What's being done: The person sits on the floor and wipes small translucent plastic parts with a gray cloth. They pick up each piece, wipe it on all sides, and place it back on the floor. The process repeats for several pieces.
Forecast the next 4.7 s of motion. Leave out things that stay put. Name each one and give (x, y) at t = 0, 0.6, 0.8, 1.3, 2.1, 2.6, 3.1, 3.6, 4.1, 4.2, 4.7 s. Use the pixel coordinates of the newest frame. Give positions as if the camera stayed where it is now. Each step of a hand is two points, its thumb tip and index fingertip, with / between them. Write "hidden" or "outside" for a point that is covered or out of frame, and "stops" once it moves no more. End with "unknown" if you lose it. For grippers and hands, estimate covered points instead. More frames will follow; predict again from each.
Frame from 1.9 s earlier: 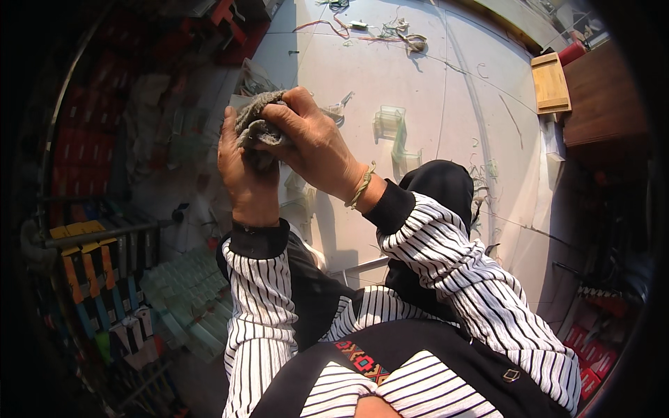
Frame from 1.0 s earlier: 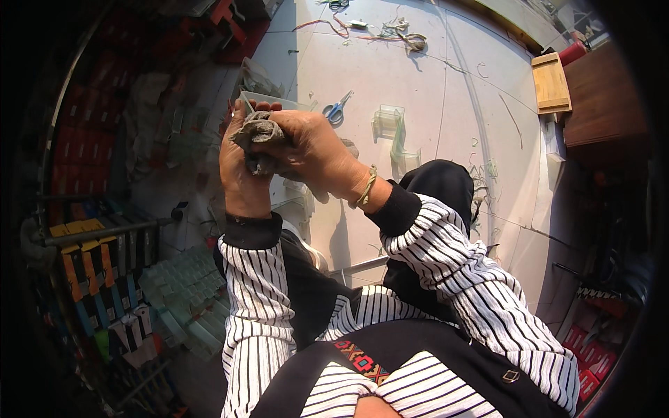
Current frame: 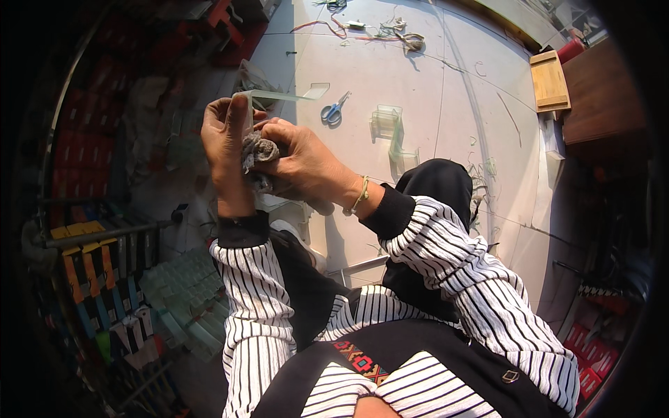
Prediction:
gray cloth: (259, 155) (263, 181) (265, 175) (264, 134) (309, 122) (258, 123) (258, 127) (296, 108) (284, 111) (274, 123) (280, 145)
translucent bent plastic bracket: (261, 95) (274, 107) (270, 101) (215, 91) (194, 86) (292, 86) (305, 89) (317, 68) (301, 66) (294, 76) (280, 89)
left hand: (244, 96)/(242, 99) (277, 117)/(272, 109) (272, 111)/(269, 101) (210, 111)/(231, 99) (184, 106)/(198, 88) (244, 105)/(251, 77) (235, 113)/(258, 80) (273, 105)/(280, 74) (249, 104)/(280, 77) (233, 108)/(276, 83) (256, 101)/(264, 105)
right hand: (253, 170)/(248, 150) (269, 179)/(259, 163) (265, 175)/(256, 161) (258, 143)/(264, 124) (313, 79)/(303, 83) (246, 141)/(235, 134) (240, 145)/(243, 145) (271, 121)/(272, 109) (269, 126)/(270, 107) (267, 139)/(259, 121) (286, 163)/(283, 155)

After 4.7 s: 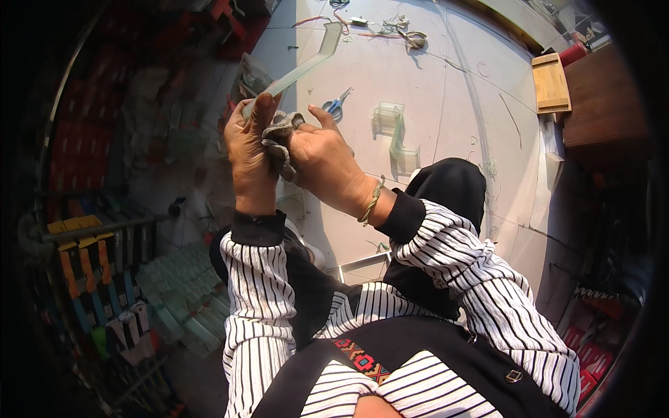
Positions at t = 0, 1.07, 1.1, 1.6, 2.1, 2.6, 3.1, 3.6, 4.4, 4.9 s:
gray cloth: (282, 139) (421, 119) (420, 120) (332, 161) (347, 180) (336, 187) (356, 180) (382, 158) (357, 174) (349, 176)
translucent bent plastic bracket: (284, 83) (291, 141) (299, 142) (299, 194) (322, 182) (311, 172) (310, 165) (278, 156) (326, 146) (300, 152)
left hand: (260, 94)/(267, 99) (251, 150)/(291, 140) (262, 152)/(301, 146) (263, 165)/(309, 169) (282, 163)/(320, 176) (304, 173)/(324, 175) (316, 173)/(321, 167) (288, 163)/(297, 160) (326, 173)/(340, 156) (314, 188)/(323, 175)
right hand: (288, 158)/(286, 150) (417, 127)/(422, 83) (404, 139)/(415, 89) (328, 226)/(305, 211) (326, 225)/(313, 195) (316, 205)/(319, 193) (359, 133)/(344, 143) (370, 165)/(362, 141) (363, 165)/(343, 146) (333, 189)/(333, 147)

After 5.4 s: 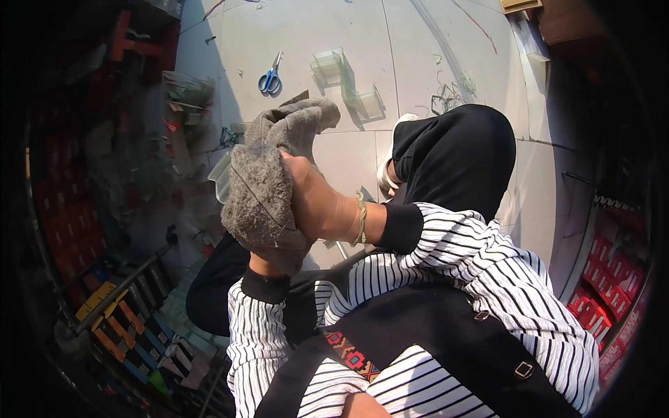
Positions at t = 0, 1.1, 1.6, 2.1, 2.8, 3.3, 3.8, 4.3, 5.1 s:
gray cloth: (267, 183) (280, 159) (310, 126) (306, 124) (310, 135) (242, 176) (293, 111) (267, 183) (258, 194)
translucent bent plastic bracket: (221, 176) hidden (247, 169) (207, 174) (260, 174) (235, 176) (211, 179) (214, 171) (206, 164)
left hand: (311, 224)/(289, 191) (229, 170)/(262, 150) (206, 174)/(234, 167) (172, 188)/(192, 183) (224, 180)/(249, 160) (211, 197)/(203, 173) (170, 191)/(186, 174) (214, 181)/(193, 153) (186, 174)/(193, 141)
right hand: (254, 205)/(239, 184) (273, 170)/(265, 149) (355, 69)/(301, 72) (286, 148)/(270, 106) (306, 86)/(276, 103) (232, 219)/(205, 179) (268, 144)/(249, 121) (256, 149)/(233, 158) (255, 234)/(224, 181)

